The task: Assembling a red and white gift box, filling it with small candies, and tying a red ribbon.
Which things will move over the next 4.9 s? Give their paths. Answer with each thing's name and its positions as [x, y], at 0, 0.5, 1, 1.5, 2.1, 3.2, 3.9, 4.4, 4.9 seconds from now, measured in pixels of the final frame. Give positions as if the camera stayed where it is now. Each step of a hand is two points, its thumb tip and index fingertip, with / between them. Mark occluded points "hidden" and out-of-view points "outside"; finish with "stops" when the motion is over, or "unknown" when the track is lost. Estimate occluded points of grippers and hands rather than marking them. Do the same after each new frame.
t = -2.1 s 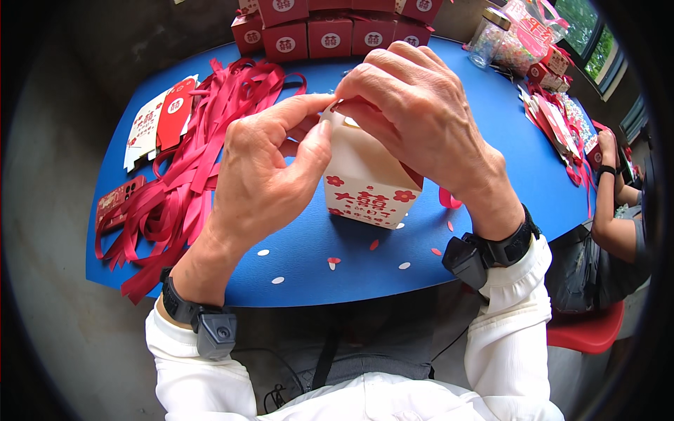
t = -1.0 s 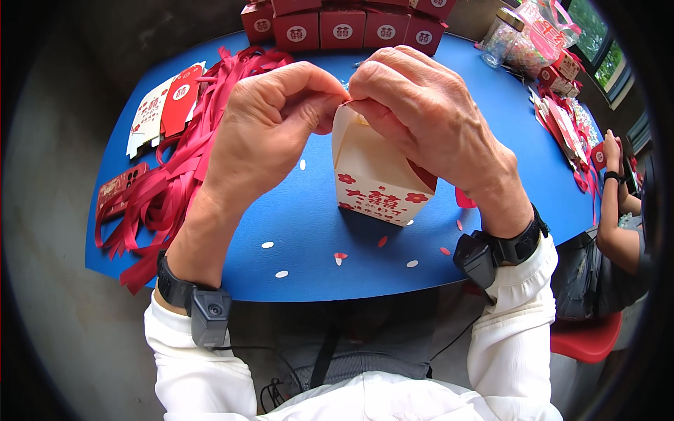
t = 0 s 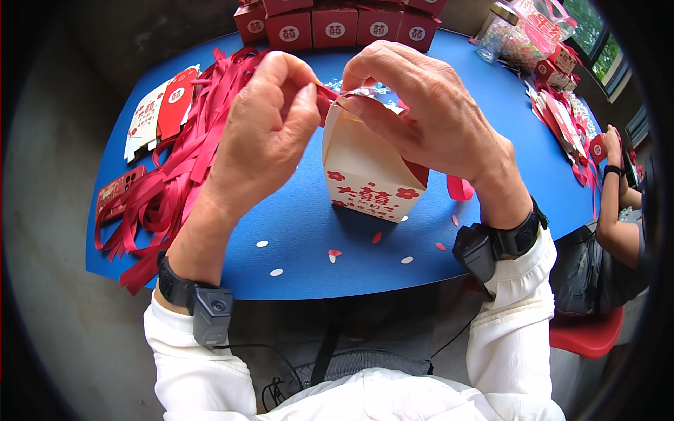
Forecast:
red and white gift box: [373, 168] [372, 168] [379, 164] [388, 165] [381, 168] [390, 174] [396, 180] [400, 179] [398, 174]
red satin ribbon: [329, 97] [319, 109] [370, 118] [394, 120] [384, 132] [376, 130] [412, 142] [409, 143] [429, 133]
left hand: [306, 82]/[309, 84] [236, 43]/[260, 46] [319, 81]/[335, 87] [324, 91]/[343, 88] [346, 112]/[353, 109] [333, 111]/[338, 131] [397, 121]/[412, 103] [416, 108]/[414, 111] [400, 92]/[396, 94]
right hand: [349, 101]/[354, 84] [371, 102]/[367, 92] [407, 145]/[409, 100] [397, 159]/[390, 117] [414, 142]/[420, 119] [416, 140]/[380, 119] [415, 112]/[383, 65] [414, 137]/[384, 103] [483, 68]/[444, 64]

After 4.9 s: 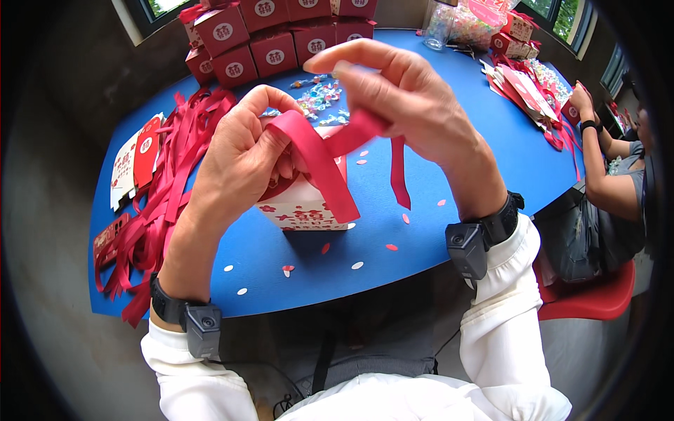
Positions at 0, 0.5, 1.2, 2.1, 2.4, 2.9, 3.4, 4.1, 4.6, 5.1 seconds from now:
red and white gift box: [310, 189] [305, 188] [311, 182] [306, 185] [304, 186] [304, 189] [314, 186] [311, 182] [308, 185] [296, 178]
red satin ribbon: [321, 147] [330, 141] [309, 105] [302, 113] [308, 96] [300, 97] [319, 98] [334, 69] [339, 80] [318, 57]
left hand: [294, 116]/[295, 118] [311, 132]/[290, 122] [307, 148]/[304, 145] [303, 133]/[298, 135] [298, 123]/[295, 113] [295, 123]/[273, 99] [310, 140]/[290, 115] [302, 146]/[305, 140] [296, 135]/[303, 129] [284, 115]/[291, 114]
right hand: [347, 71]/[314, 80] [353, 40]/[321, 88] [389, 36]/[346, 40] [368, 35]/[330, 56] [395, 15]/[425, 3] [271, 149]/[323, 147] [317, 31]/[293, 62] outside outside outside

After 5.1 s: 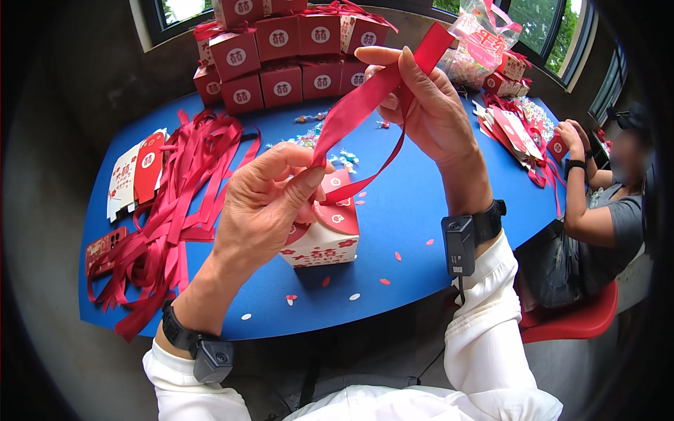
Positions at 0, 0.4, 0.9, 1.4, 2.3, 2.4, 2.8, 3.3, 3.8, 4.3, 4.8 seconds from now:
red satin ribbon: [350, 121] [370, 138] [382, 137] [377, 133] [307, 207] [303, 180] [328, 175] [322, 180] [312, 181] [315, 173] [327, 173]
left hand: [316, 171]/[321, 170] [334, 189]/[333, 182] [331, 198]/[332, 190] [326, 200]/[324, 194] [313, 188]/[322, 192] [312, 182]/[324, 186] [301, 168]/[318, 172] [301, 167]/[318, 171] [320, 177]/[334, 188] [322, 178]/[332, 190] [306, 172]/[325, 186]
right hand: [419, 48]/[363, 49] [439, 41]/[406, 17] [475, 27]/outside outside [324, 200]/[295, 150] [317, 189]/[298, 158] [339, 147]/[326, 149] [340, 155]/[323, 163] [319, 204]/[300, 177] [329, 184]/[313, 167] [327, 172]/[330, 143]

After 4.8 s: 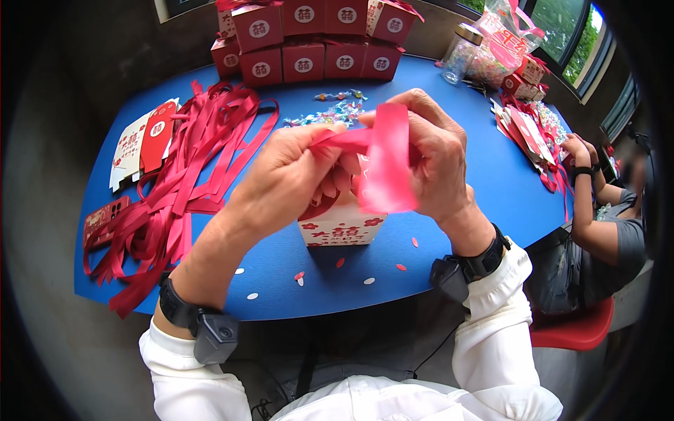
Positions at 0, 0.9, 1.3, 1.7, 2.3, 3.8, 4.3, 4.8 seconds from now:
red and white gift box: [341, 207] [350, 205] [348, 206] [349, 207] [353, 205] [348, 205] [353, 202] [361, 207]
red satin ribbon: [360, 142] [340, 178] [340, 177] [344, 175] [349, 161] [348, 175] [357, 174] [368, 173]
left hand: [340, 138]/[356, 156] [341, 169]/[353, 160] [331, 152]/[343, 138] [339, 148]/[332, 144] [343, 155]/[334, 153] [329, 178]/[301, 174] [326, 173]/[306, 177] [337, 180]/[316, 185]
right hand: [360, 142]/[365, 112] [349, 174]/[352, 160] [350, 167]/[351, 160] [351, 158]/[341, 151] [384, 119]/[379, 111] [364, 158]/[372, 145] [400, 181]/[402, 174] [361, 174]/[361, 175]

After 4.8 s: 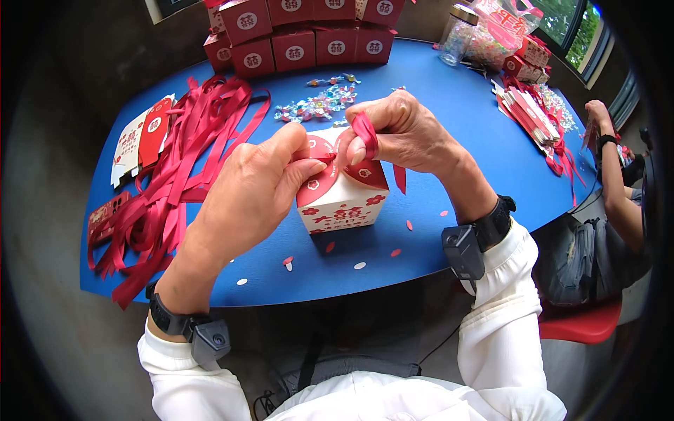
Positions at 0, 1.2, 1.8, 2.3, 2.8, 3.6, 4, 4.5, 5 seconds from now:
red and white gift box: [341, 186] [347, 196] stops
left hand: [314, 158]/[293, 164] [298, 172]/[329, 141] [311, 159]/[342, 136] [308, 162]/[340, 130] [302, 160]/[346, 131] [314, 157]/[339, 136] stops
right hand: [335, 150]/[338, 153] [328, 163]/[347, 152] [332, 157]/[348, 149] [329, 170]/[330, 154] [326, 163]/[342, 157] [338, 162]/[337, 150] stops

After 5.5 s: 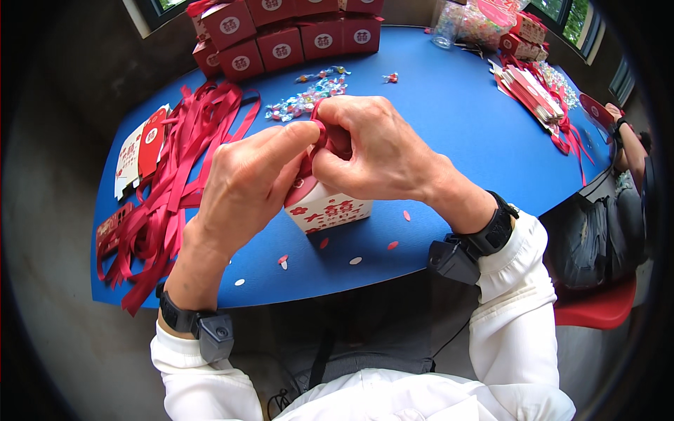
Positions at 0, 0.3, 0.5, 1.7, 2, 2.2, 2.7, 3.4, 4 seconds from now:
red and white gift box: [326, 191] [328, 190] [328, 190] [324, 183] [322, 180] [325, 178] [325, 179] [322, 181] [297, 161]
red satin ribbon: [318, 139] [318, 141] [317, 147] [312, 159] [312, 157] [319, 154] [320, 156] [312, 153] [296, 128]
left hand: [300, 151]/[314, 131] [302, 152]/[312, 135] [298, 151]/[304, 140] [269, 168]/[279, 168] [268, 164]/[270, 172] [262, 169]/[265, 173] [259, 182]/[257, 185] [250, 183]/[262, 129] [260, 175]/[269, 124]
right hand: [318, 155]/[332, 144] [324, 156]/[333, 144] [327, 156]/[332, 145] [339, 143]/[341, 141] [349, 136]/[352, 135] [359, 132]/[362, 130] [373, 133]/[375, 135] [393, 189]/[335, 74] [339, 180]/[301, 67]

